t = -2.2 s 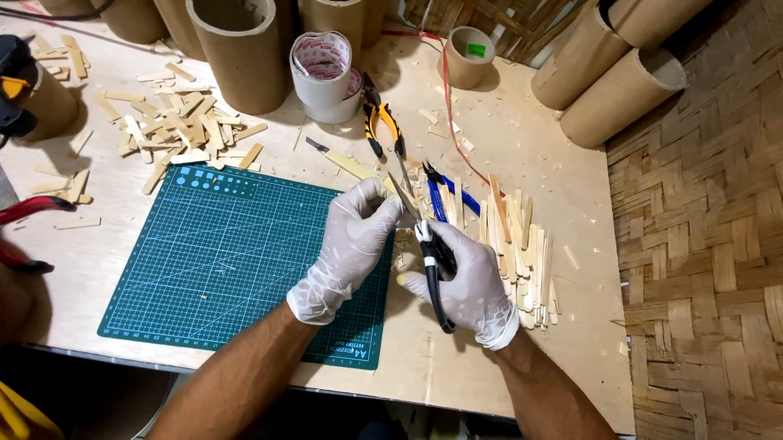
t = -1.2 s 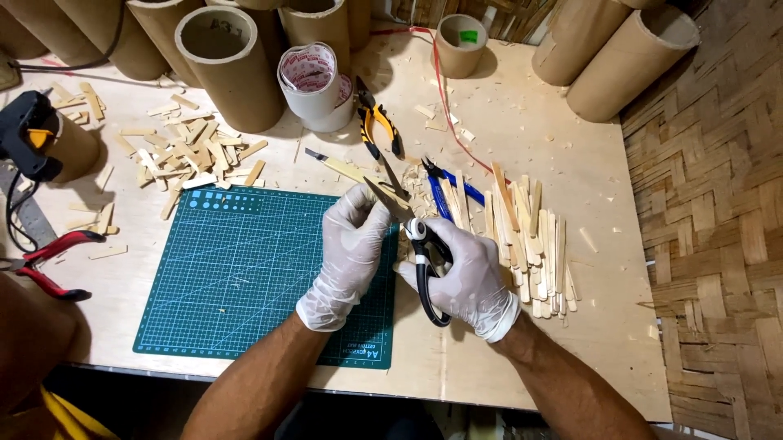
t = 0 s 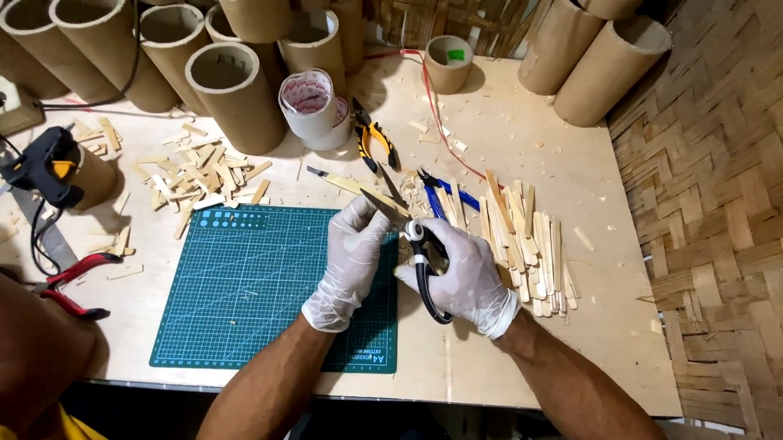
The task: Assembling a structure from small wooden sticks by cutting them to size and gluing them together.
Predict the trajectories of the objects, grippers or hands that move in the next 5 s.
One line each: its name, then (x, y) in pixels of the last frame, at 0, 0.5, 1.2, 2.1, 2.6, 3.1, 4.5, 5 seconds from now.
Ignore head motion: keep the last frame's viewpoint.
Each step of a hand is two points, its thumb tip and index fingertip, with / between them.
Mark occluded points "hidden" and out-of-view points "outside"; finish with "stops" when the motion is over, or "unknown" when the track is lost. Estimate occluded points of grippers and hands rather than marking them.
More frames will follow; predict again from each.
black and white scissors: (416, 236) (405, 228) (407, 240) (379, 292) stops
blue-handled flush cutters: (442, 193) (442, 193) (442, 193) (442, 193) (442, 193) (442, 193) (451, 213) (417, 231)
small wooden stick piece: (380, 205) (354, 193) (319, 175) (345, 184) (316, 165) (323, 161) (371, 182) (372, 192)
left hand: (404, 197)/(403, 204) (386, 192)/(386, 187) (328, 176)/(328, 180) (351, 183)/(351, 194) (325, 170)/(325, 170) (329, 167)/(316, 154) (372, 181)/(370, 181) (363, 185)/(360, 190)
right hand: (398, 267)/(407, 224) (410, 291)/(404, 222) (404, 293)/(405, 242) (399, 324)/(391, 275) (399, 331)/(392, 286) outside/(406, 417) (487, 222)/(453, 221) (410, 259)/(408, 237)

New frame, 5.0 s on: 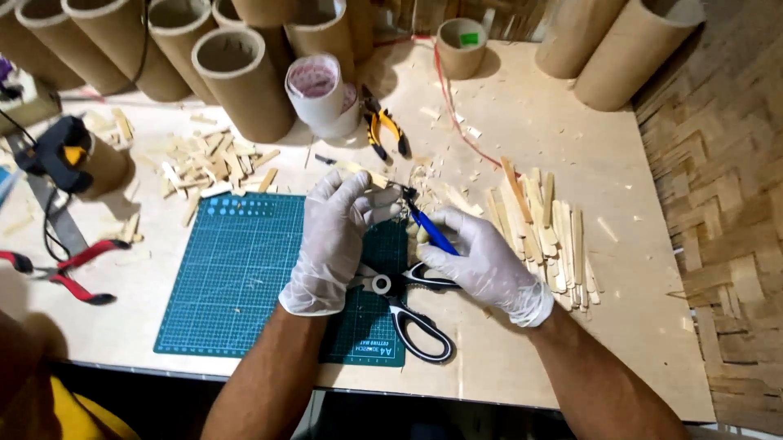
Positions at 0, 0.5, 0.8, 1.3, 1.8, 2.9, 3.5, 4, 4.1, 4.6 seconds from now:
left hand: (368, 173)/(365, 177) (379, 174)/(379, 184) (381, 174)/(382, 184) (378, 176)/(378, 189) (378, 175)/(379, 189) (379, 181)/(380, 190) (382, 182)/(382, 192) (384, 182)/(385, 189) (389, 182)/(389, 192) (392, 182)/(392, 194)
right hand: (417, 252)/(416, 228) (415, 250)/(420, 241) (411, 254)/(417, 241) (408, 255)/(413, 238) (407, 255)/(409, 237) (407, 253)/(408, 235) (409, 250)/(417, 237) (408, 252)/(425, 204) (414, 247)/(414, 201) (412, 233)/(434, 224)

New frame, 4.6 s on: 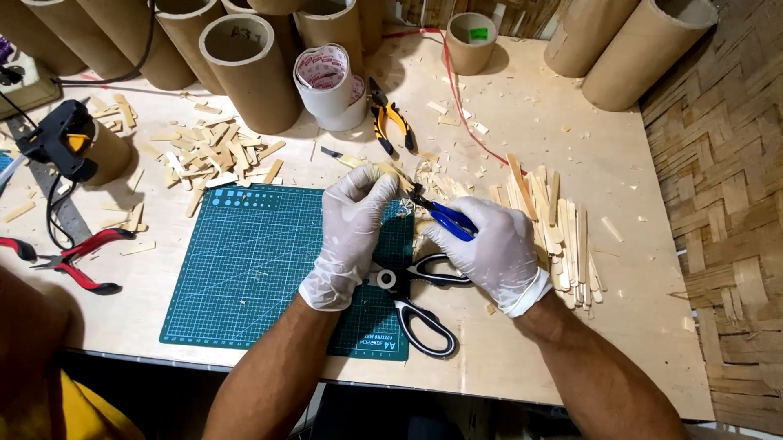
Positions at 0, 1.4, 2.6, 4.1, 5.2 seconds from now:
left hand: (401, 172)/(401, 184) (385, 173)/(377, 181) (407, 170)/(397, 179) (410, 173)/(400, 177) (402, 176)/(389, 184)
right hand: (419, 223)/(442, 214) (429, 226)/(431, 194) (429, 235)/(430, 212) (428, 229)/(439, 236) (426, 229)/(435, 236)

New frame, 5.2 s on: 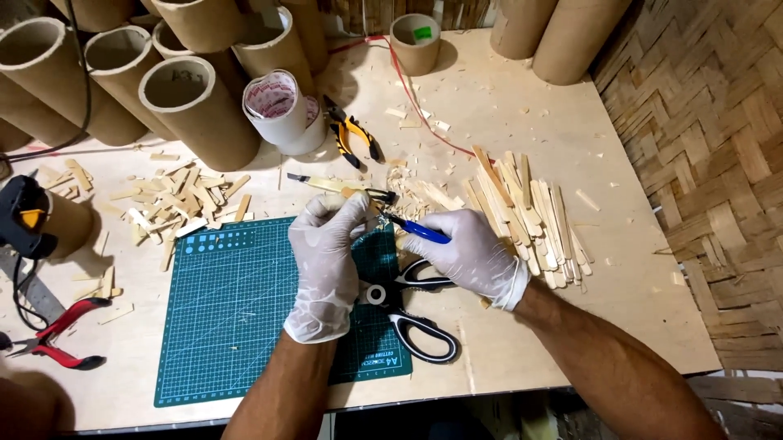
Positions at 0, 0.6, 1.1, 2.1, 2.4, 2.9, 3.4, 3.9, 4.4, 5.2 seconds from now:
blue-handled flush cutters: (416, 227) (417, 229) (425, 230) (428, 224) (429, 223) (431, 224) (432, 223) (417, 245) (421, 233) (423, 230)
small wooden stick piece: (361, 197) (357, 193) (370, 197) (370, 192) (370, 191) (371, 193) (374, 191) (378, 208) (375, 197) (386, 199)
left hand: (367, 191)/(357, 201) (364, 186)/(356, 192) (372, 184)/(365, 193) (381, 186)/(370, 194) (378, 186)/(371, 197) (378, 184)/(372, 197) (381, 184)/(378, 188) (376, 194)/(389, 202) (381, 191)/(378, 188) (408, 205)/(404, 202)
right hand: (403, 238)/(414, 243) (401, 244)/(393, 219) (403, 245)/(400, 218) (410, 241)/(408, 220) (408, 244)/(411, 218) (409, 242)/(412, 217) (410, 240)/(411, 221) (413, 253)/(427, 278) (411, 237)/(415, 222) (413, 217)/(424, 253)

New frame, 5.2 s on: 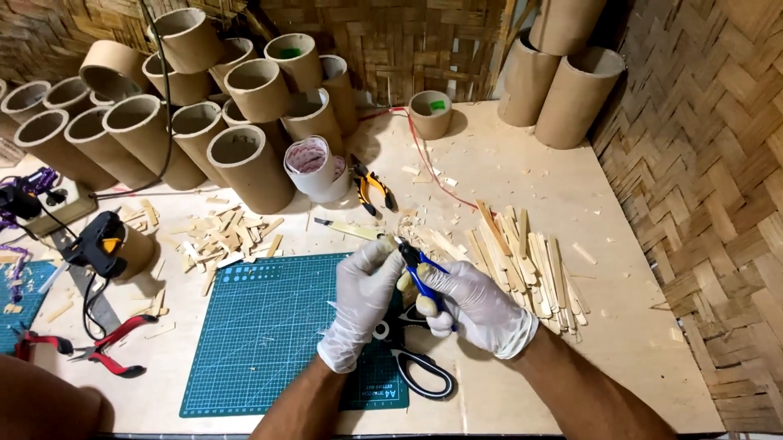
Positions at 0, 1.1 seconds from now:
blue-handled flush cutters: (422, 271) (431, 251)
left hand: (412, 249)/(409, 247) (392, 248)/(390, 232)
right hand: (414, 260)/(422, 291) (422, 262)/(432, 220)

